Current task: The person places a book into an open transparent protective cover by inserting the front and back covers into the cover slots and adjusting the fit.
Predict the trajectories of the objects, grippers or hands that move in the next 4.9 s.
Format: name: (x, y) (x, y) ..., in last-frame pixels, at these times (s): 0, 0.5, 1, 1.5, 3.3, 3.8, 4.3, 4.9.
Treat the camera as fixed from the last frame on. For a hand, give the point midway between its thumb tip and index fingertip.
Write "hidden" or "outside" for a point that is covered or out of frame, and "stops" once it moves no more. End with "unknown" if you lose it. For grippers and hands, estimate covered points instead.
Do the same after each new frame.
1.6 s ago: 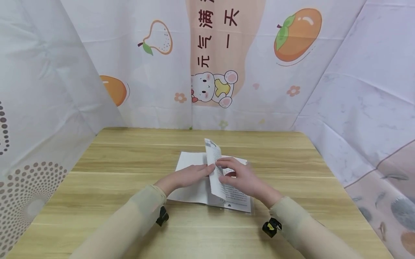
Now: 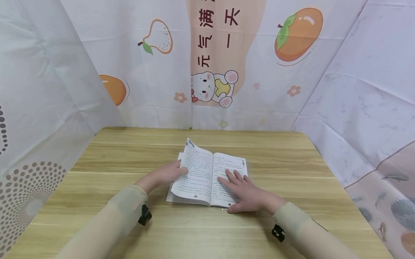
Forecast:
left hand: (192, 167) (190, 165) (185, 166) (182, 168) unknown

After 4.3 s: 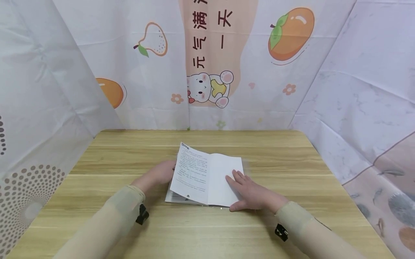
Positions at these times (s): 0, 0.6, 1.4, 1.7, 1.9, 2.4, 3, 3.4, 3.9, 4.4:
left hand: (186, 167) (182, 153) (206, 173) (209, 176) (212, 179) (222, 191) (224, 197) stops

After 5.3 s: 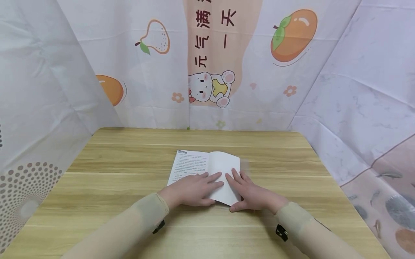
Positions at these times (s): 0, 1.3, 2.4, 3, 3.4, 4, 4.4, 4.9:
paperback book with white pages: (205, 178) (205, 177) (204, 175) (203, 175) (202, 174) (197, 175) stops
left hand: (223, 193) (220, 187) (226, 188) (231, 190) (229, 191) (220, 190) (218, 191) (216, 195)

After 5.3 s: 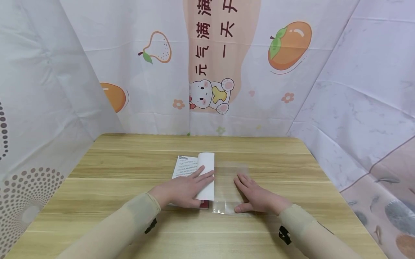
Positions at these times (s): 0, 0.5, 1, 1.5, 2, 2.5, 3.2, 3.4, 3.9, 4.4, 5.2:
left hand: (211, 190) (211, 193) (211, 193) (213, 195) (214, 197) (215, 199) (218, 200) (219, 200) unknown

